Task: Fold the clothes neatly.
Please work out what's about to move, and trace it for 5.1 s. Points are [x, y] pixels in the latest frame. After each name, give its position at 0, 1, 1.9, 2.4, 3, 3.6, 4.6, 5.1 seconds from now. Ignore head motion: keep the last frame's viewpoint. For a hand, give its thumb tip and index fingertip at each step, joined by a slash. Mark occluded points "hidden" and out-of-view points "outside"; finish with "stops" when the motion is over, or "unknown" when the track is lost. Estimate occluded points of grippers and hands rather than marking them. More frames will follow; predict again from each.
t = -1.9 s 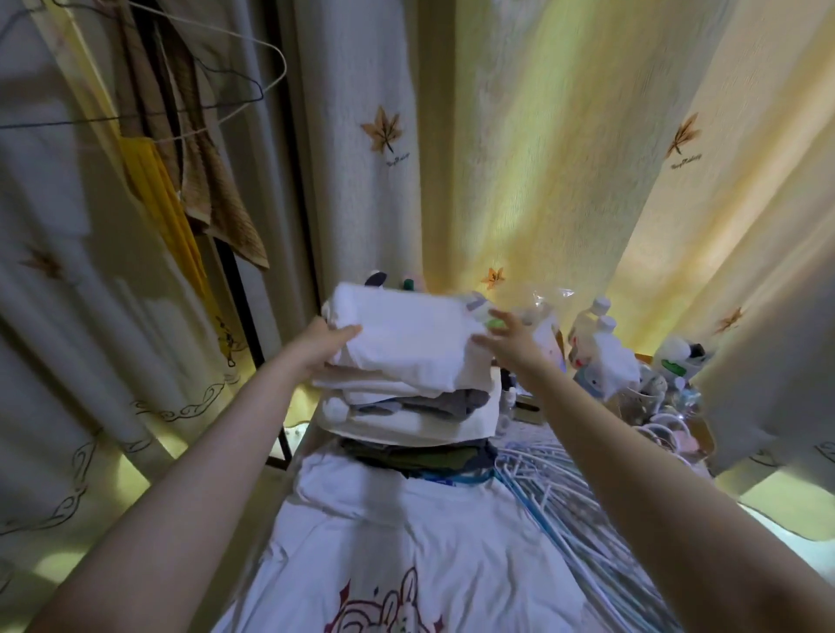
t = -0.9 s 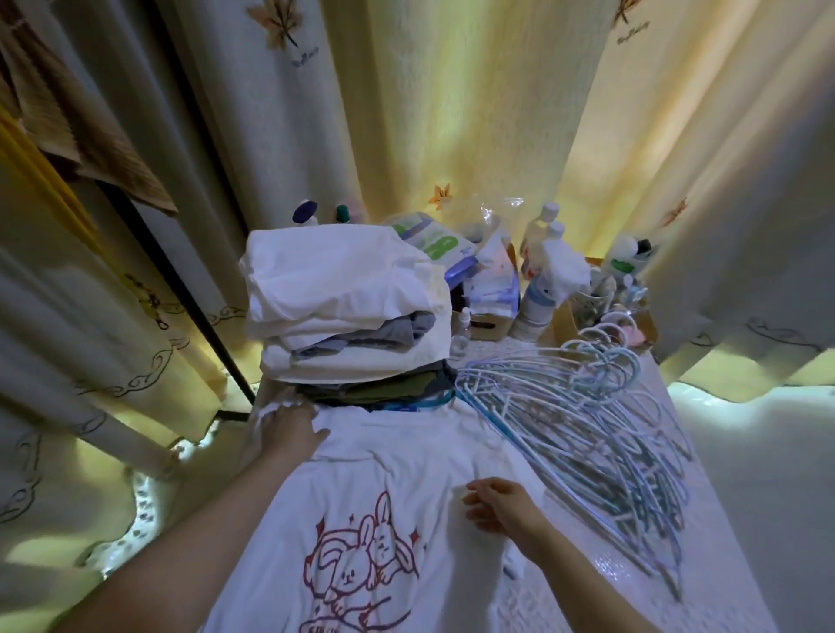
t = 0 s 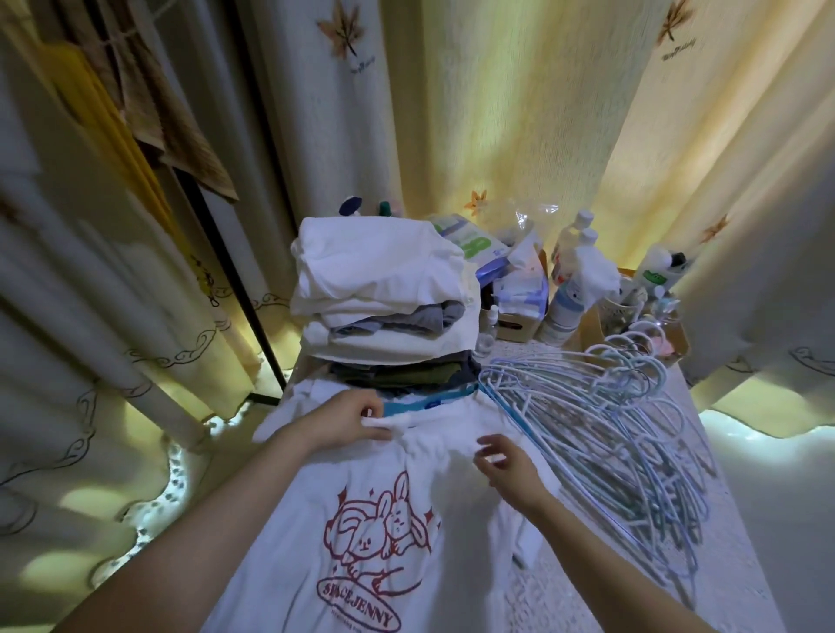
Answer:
white T-shirt with red rabbit print: [389, 522] [377, 515] [401, 552] [396, 560] [379, 541] hidden [520, 100] [476, 21]
left hand: [392, 438]/[370, 430] [285, 309]/[293, 299] [404, 465]/[401, 472] [397, 472]/[398, 481] [353, 456]/[351, 426] outside [294, 93]/[314, 115] outside
right hand: [476, 458]/[475, 445] [547, 351]/[540, 371] [405, 460]/[416, 474] [398, 498]/[398, 503] [357, 423]/[389, 430] outside outside outside

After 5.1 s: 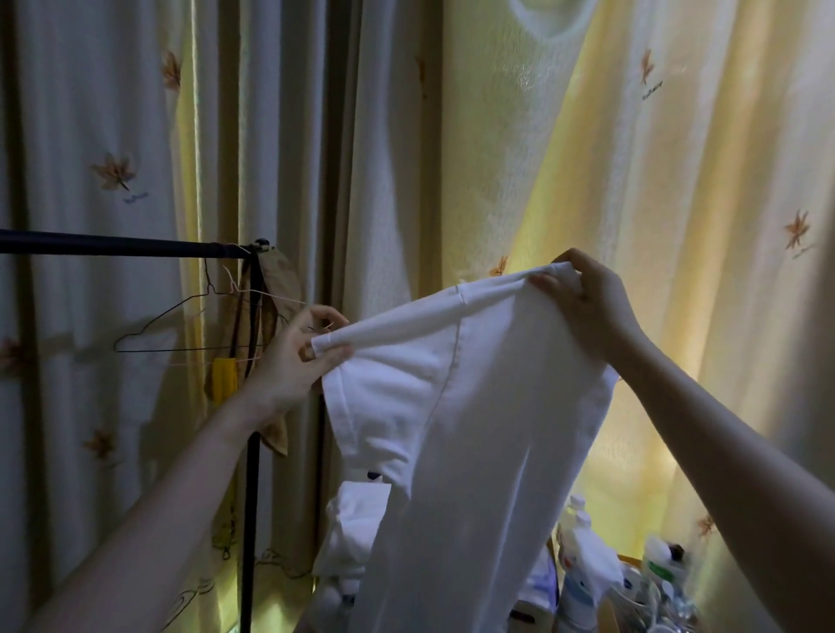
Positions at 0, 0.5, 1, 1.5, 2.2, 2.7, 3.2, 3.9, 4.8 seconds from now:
white T-shirt with red rabbit print: [470, 450] [458, 482] [385, 509] [266, 524] outside outside outside outside outside
left hand: [348, 347]/[345, 322] [354, 435]/[374, 433] [316, 459]/[304, 467] [211, 494]/[201, 459] outside outside outside outside outside
right hand: [534, 271]/[549, 282] [497, 277]/[519, 298] [461, 357]/[439, 341] [377, 355]/[371, 345] outside outside outside outside outside

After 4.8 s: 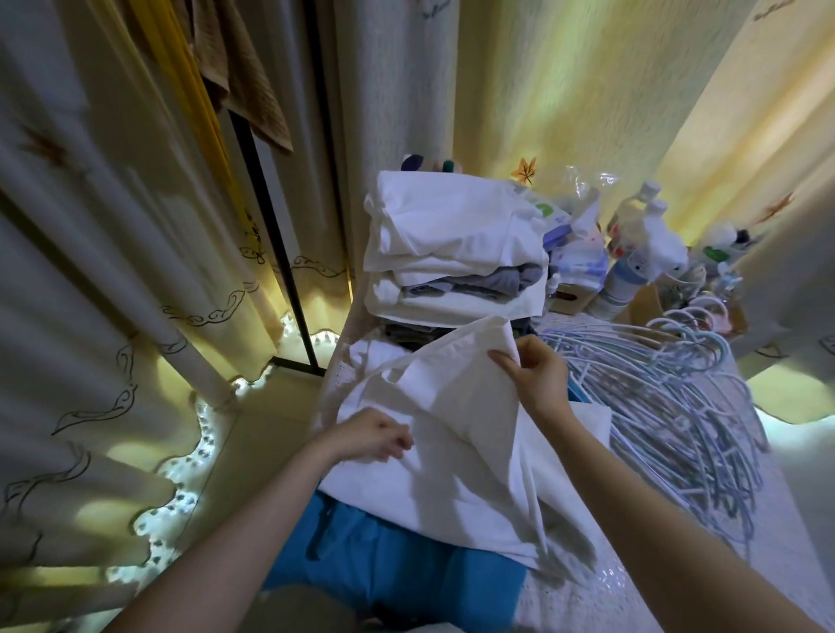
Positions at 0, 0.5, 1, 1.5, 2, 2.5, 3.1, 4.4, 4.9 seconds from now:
white T-shirt with red rabbit print: [457, 450] [462, 449] [463, 451] [459, 441] [464, 441] [462, 444] [461, 465] [466, 473] [469, 475]
left hand: [405, 428]/[410, 443] [387, 390]/[383, 371] [403, 404]/[402, 401] [382, 345]/[380, 343] [364, 391]/[353, 380] [333, 498]/[327, 489] [395, 439]/[352, 421] [359, 374]/[361, 379] [374, 386]/[378, 377]
right hand: [491, 354]/[503, 365] [497, 338]/[519, 355] [503, 335]/[509, 343] [524, 325]/[547, 343] [525, 316]/[523, 327] [506, 327]/[507, 331] [577, 429]/[602, 440] [571, 502]/[577, 483] [581, 475]/[584, 462]

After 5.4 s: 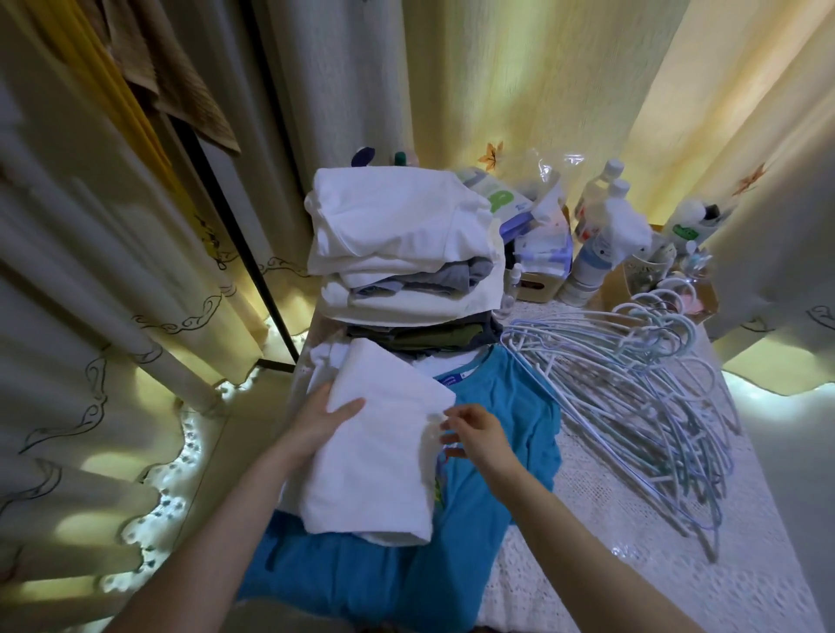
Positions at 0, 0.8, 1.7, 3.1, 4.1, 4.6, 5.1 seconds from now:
white T-shirt with red rabbit print: [376, 450] [353, 438] [385, 415] [409, 209] stops
teal T-shirt with cherry print: [450, 522] [450, 522] [450, 522] [450, 522] [417, 513] [431, 474] [436, 482]
left hand: [365, 399]/[361, 381] [360, 514]/[362, 509] [354, 343]/[345, 327] [327, 366]/[322, 361] [396, 409]/[383, 419] [302, 324]/[307, 319] [348, 368]/[332, 374]
right hand: [449, 417]/[443, 418] [394, 449]/[394, 460] [459, 374]/[432, 366] [500, 426]/[504, 410] [514, 444]/[528, 424] [587, 350]/[590, 355] [555, 365]/[574, 379]

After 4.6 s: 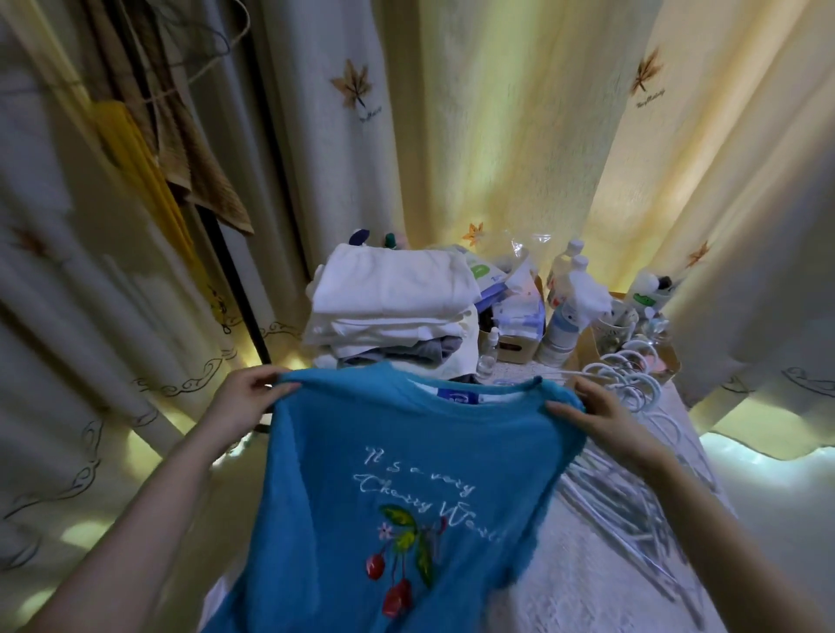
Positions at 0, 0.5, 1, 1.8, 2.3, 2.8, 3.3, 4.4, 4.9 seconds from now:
teal T-shirt with cherry print: [404, 516] [408, 525] [417, 543] [427, 553] [427, 560] [435, 533] [437, 294] [558, 161] [645, 137]
left hand: [297, 381]/[302, 377] [335, 420]/[321, 426] [385, 519]/[407, 470] [427, 452]/[425, 466] [423, 458]/[429, 467] [429, 404]/[440, 409] [415, 157]/[409, 119] outside [505, 313]/[503, 290]
right hand: [546, 403]/[552, 408] [520, 417]/[538, 430] [439, 466]/[441, 479] [429, 480]/[434, 469] [432, 466]/[437, 466] [432, 420]/[424, 389] [384, 14]/[423, 12] outside outside

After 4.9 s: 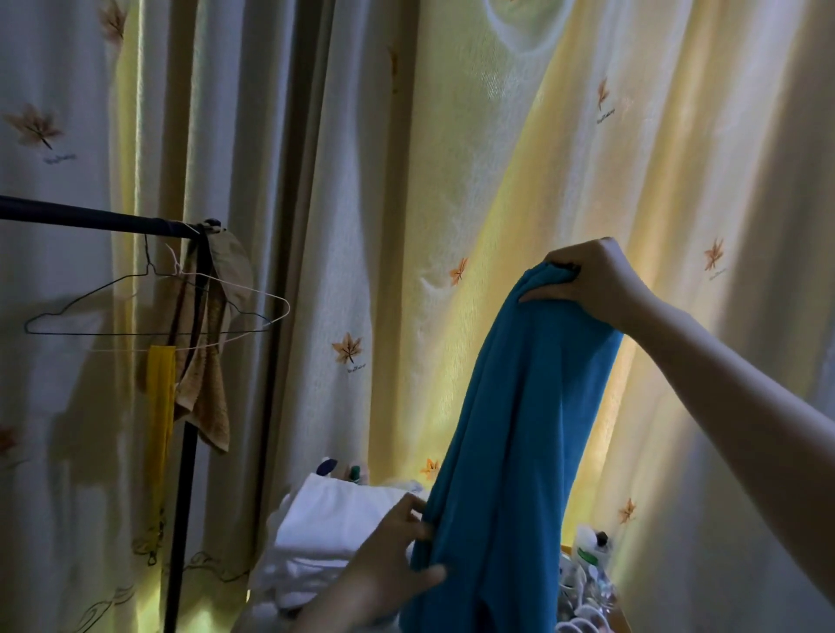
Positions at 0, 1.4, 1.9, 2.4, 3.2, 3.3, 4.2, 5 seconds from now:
teal T-shirt with cherry print: [515, 463] [505, 466] [490, 480] [474, 511] [323, 527] [297, 526] outside outside
left hand: [451, 564]/[449, 541] [281, 408]/[295, 402] [257, 468]/[253, 448] [384, 566]/[393, 542] [222, 492]/[213, 466] [185, 499]/[174, 478] outside outside
right hand: [520, 296]/[563, 291] [572, 307]/[596, 311] [559, 317]/[571, 318] [528, 321]/[539, 335] [473, 371]/[458, 345] [445, 359]/[440, 339] [583, 586]/[567, 581] outside

